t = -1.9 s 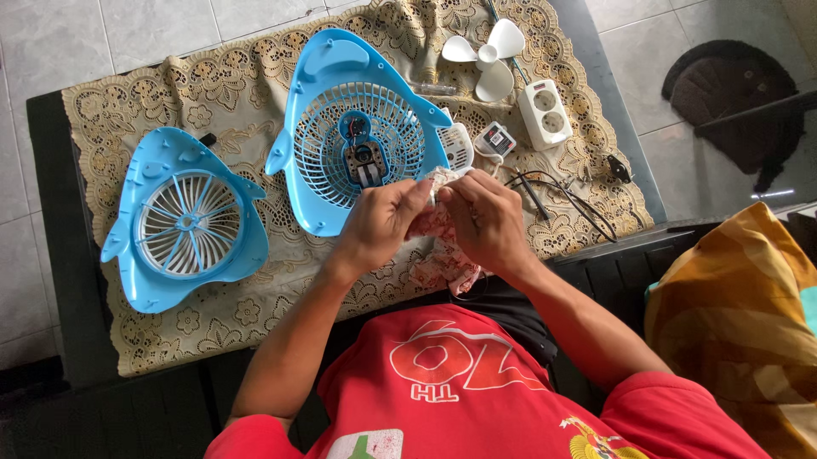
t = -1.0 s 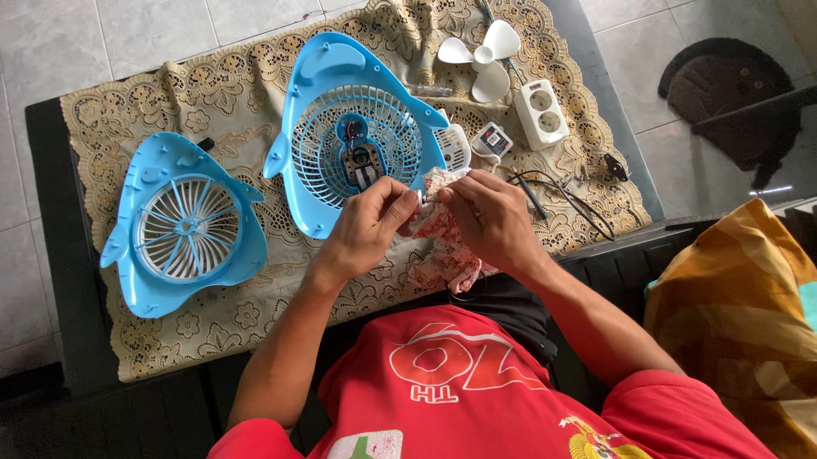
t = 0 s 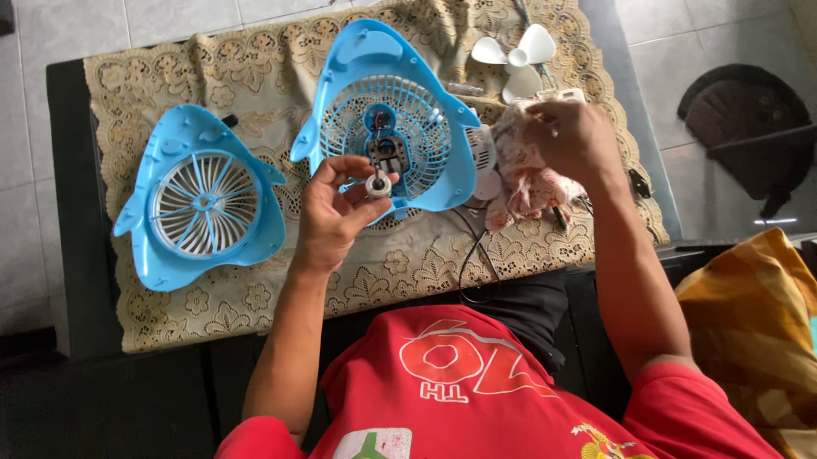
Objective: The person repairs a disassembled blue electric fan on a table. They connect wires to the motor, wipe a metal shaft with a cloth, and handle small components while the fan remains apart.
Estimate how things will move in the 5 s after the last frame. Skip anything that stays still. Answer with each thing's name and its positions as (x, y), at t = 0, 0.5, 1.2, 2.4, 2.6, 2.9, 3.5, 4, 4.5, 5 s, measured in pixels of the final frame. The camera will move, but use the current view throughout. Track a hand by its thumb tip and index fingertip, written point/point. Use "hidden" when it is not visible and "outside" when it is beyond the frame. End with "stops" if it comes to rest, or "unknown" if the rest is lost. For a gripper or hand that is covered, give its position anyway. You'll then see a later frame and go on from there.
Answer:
white cloth with orange pattern: (534, 172) (550, 143) stops
white motor rotor with metal shaft: (378, 185) (403, 166) (393, 121) (394, 137) (395, 137) (391, 139) hidden hidden hidden (397, 144)
black motor bearing bracket: (640, 185) (640, 185) (640, 185) (640, 185) (640, 185) (640, 185) (640, 185) (640, 185) (640, 185) (662, 177)
left hand: (387, 204)/(368, 167) (409, 187)/(390, 142) (389, 164)/(365, 116) (396, 167)/(382, 134) (397, 168)/(381, 133) (397, 169)/(382, 134) (398, 169)/(379, 139) (396, 167)/(379, 136) (420, 151)/(398, 125) (584, 199)/(580, 191)
right hand: (531, 116)/(530, 114) (417, 168)/(404, 141) (398, 109)/(394, 102) (394, 133)/(391, 129) (394, 133)/(394, 128) (390, 135)/(402, 128) (392, 136)/(393, 130) (378, 128)/(404, 135) (500, 106)/(508, 119) (655, 184)/(674, 180)

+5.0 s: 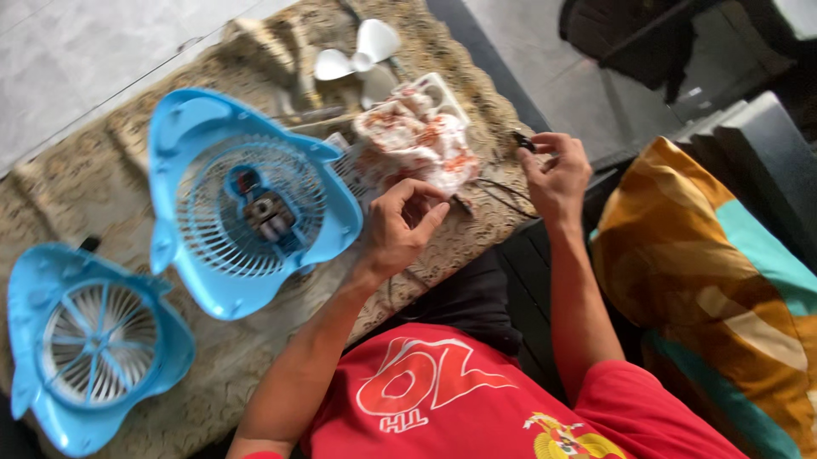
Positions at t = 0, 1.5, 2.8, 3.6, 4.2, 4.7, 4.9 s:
black motor bearing bracket: (525, 142) (339, 247) (270, 276) (275, 279) (280, 280) (280, 277) (249, 271)
left hand: (445, 207)/(439, 199) (329, 242)/(327, 218) (258, 288)/(245, 274) (264, 285)/(251, 272) (269, 284)/(258, 273) (268, 285)/(257, 273) (240, 283)/(227, 274)
right hand: (522, 151)/(537, 140) (357, 251)/(346, 232) (300, 272)/(295, 236) (304, 274)/(287, 234) (298, 292)/(274, 244) (304, 282)/(287, 245) (320, 288)/(321, 269)

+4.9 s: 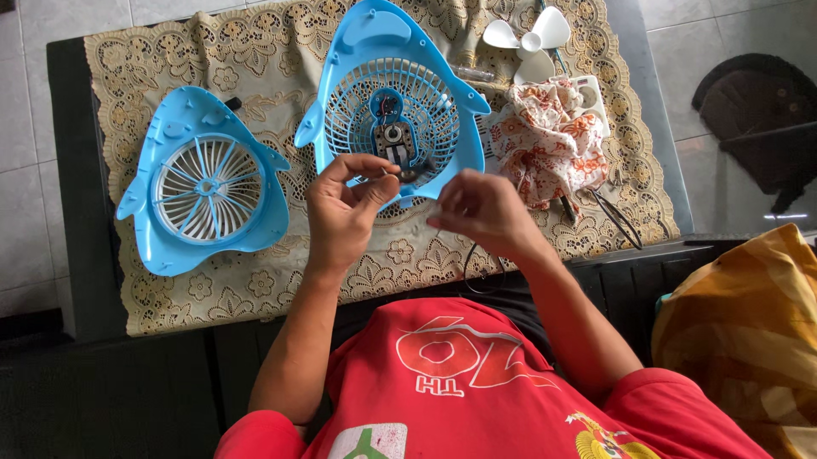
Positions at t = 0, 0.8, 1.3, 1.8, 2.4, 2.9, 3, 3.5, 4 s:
black motor bearing bracket: (414, 171) (434, 171) (439, 169) (445, 171) (451, 173) (449, 173) (450, 173) (401, 169) (396, 157)
long silver screw: hidden hidden hidden hidden hidden hidden hidden (428, 182) (438, 225)
left hand: (393, 180)/(384, 168) (414, 187)/(411, 183) (426, 197)/(414, 186) (431, 191)/(417, 161) (435, 189)/(425, 171) (431, 187)/(418, 155) (430, 185)/(421, 155) (417, 165)/(419, 152) (373, 155)/(383, 153)
right hand: (434, 223)/(441, 207) (440, 229)/(437, 215) (452, 185)/(439, 194) (464, 181)/(438, 177) (448, 189)/(448, 188) (436, 195)/(431, 193) (437, 195)/(431, 189) (436, 190)/(439, 194) (446, 229)/(447, 224)

